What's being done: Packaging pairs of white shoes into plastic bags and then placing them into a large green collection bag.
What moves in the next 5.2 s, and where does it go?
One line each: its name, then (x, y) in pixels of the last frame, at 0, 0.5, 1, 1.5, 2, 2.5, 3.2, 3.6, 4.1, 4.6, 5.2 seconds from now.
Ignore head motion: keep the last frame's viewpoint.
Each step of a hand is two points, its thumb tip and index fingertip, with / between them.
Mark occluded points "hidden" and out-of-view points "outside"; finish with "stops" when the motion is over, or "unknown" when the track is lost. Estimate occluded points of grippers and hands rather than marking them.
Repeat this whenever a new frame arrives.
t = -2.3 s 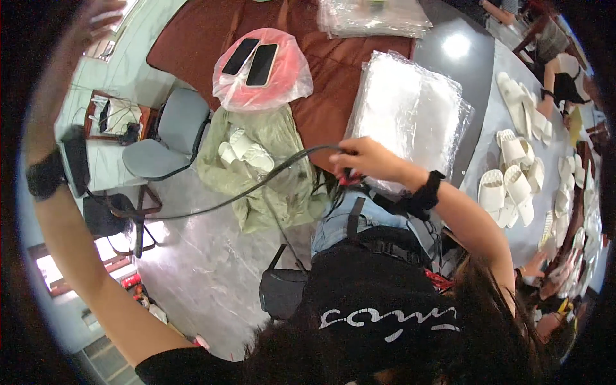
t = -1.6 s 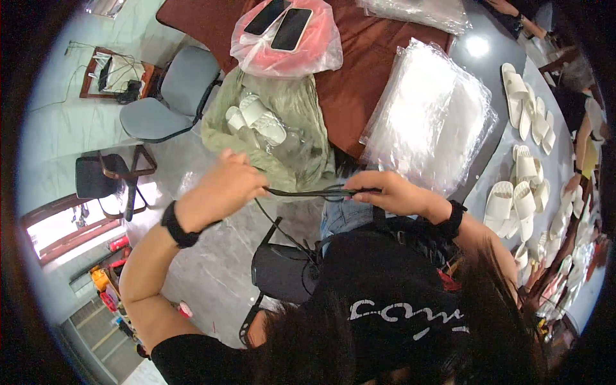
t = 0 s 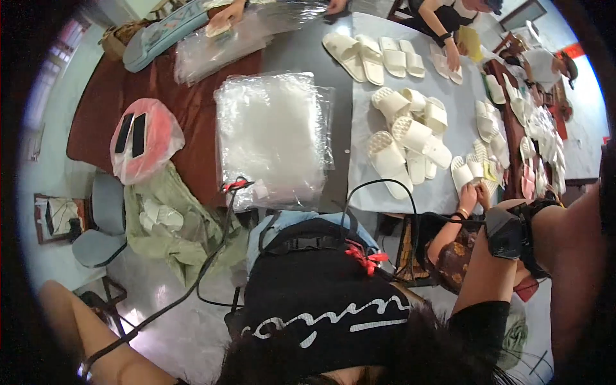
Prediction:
pair of white slippers: (405, 152) (405, 152) (405, 152) (405, 152) (400, 158) (407, 156) (313, 148) (309, 147) (309, 147) (310, 146) (327, 152)

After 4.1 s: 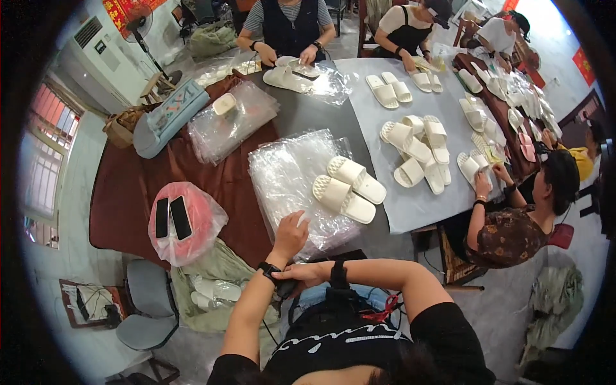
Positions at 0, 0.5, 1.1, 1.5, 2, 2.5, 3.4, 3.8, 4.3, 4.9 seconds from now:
pair of white slippers: (350, 190) (347, 190) (366, 189) (371, 237) (352, 232) (368, 220) (381, 200) (373, 194) (372, 193) (364, 206)
clear plastic bag: (298, 191) (298, 191) (298, 191) (309, 191) (302, 193) (306, 192) (312, 188) (314, 187) (322, 167) (317, 196)
left hand: (307, 230)/(308, 221) (313, 250)/(314, 238) (310, 243)/(311, 234) (315, 216)/(314, 212) (318, 222)/(319, 213) (340, 231)/(343, 216) unknown
right hand: (275, 273)/(273, 282) (351, 188)/(352, 190) (383, 189)/(374, 192) (379, 225)/(374, 226) (359, 218)/(357, 222) (371, 212)/(369, 215) (380, 203)/(375, 198) (371, 201)/(372, 204) (379, 197)/(372, 193) (368, 210)/(359, 207)

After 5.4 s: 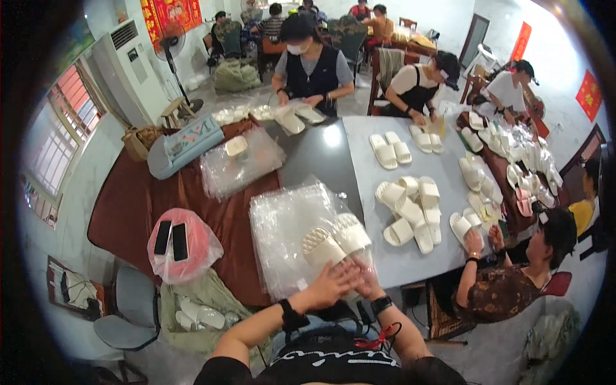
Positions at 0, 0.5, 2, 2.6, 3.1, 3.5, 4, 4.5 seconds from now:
pair of white slippers: (339, 250) (319, 255) (274, 309) (237, 320) (209, 332) (201, 324) stops
clear plastic bag: (322, 236) (314, 256) (274, 314) (236, 325) (209, 338) (203, 326) stops
large green collection bag: (204, 313) (204, 313) (201, 332) (212, 321) (209, 323) (210, 327) (210, 319) (210, 321)
left hand: (345, 291)/(363, 281) (346, 289)/(361, 276) (230, 333)/(224, 327) (246, 329)/(233, 325) (214, 358)/(211, 357) (213, 378)/(200, 376) (205, 343)/(206, 341) (205, 348)/(197, 345)
right hand: (359, 258)/(349, 255) (336, 270)/(320, 255) (277, 290)/(265, 292) (246, 304)/(244, 307) (202, 322)/(198, 325) (236, 326)/(226, 323) (274, 311)/(274, 308) (313, 285)/(312, 285)

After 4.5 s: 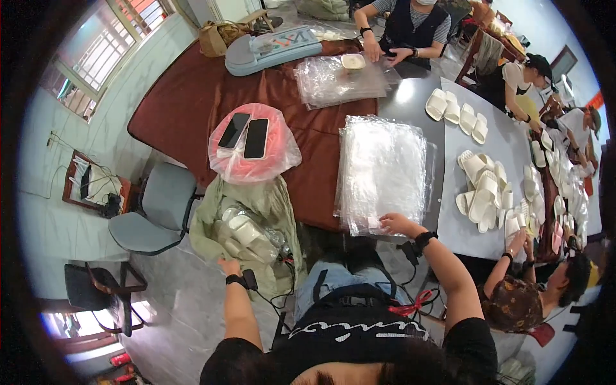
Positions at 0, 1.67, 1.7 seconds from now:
left hand: (231, 262)/(223, 257) (353, 230)/(363, 221) (353, 230)/(363, 221)
right hand: (382, 223)/(378, 222) (394, 238)/(392, 230) (395, 239)/(393, 230)

